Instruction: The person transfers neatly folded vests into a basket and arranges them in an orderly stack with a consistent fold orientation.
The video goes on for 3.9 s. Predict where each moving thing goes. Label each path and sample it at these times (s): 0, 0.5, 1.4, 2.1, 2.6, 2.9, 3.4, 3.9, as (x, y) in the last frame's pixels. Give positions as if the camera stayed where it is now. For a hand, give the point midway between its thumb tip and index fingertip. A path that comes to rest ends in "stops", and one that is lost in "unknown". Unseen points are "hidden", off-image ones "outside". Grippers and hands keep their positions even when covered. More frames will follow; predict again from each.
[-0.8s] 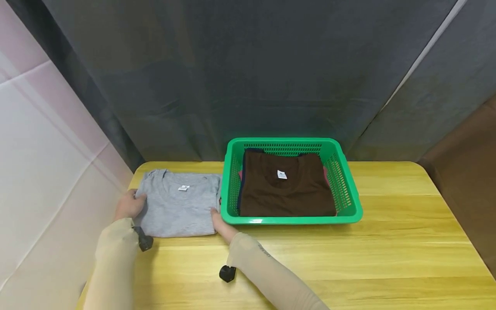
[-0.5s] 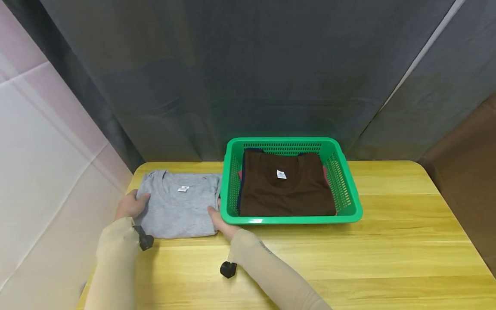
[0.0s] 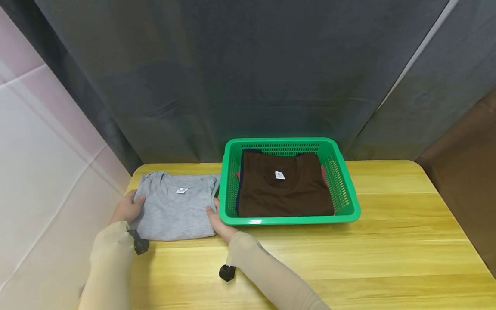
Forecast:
folded gray vest: (176, 207) (174, 206) (166, 205) (156, 204) (152, 200) (153, 198) (158, 192) (164, 187)
left hand: (133, 193) (131, 192) (119, 190) (109, 190) (101, 185) (101, 184) (107, 177) unknown
right hand: (200, 201) (202, 199) (191, 196) (182, 198) (181, 192) (182, 189) (189, 183) (195, 177)

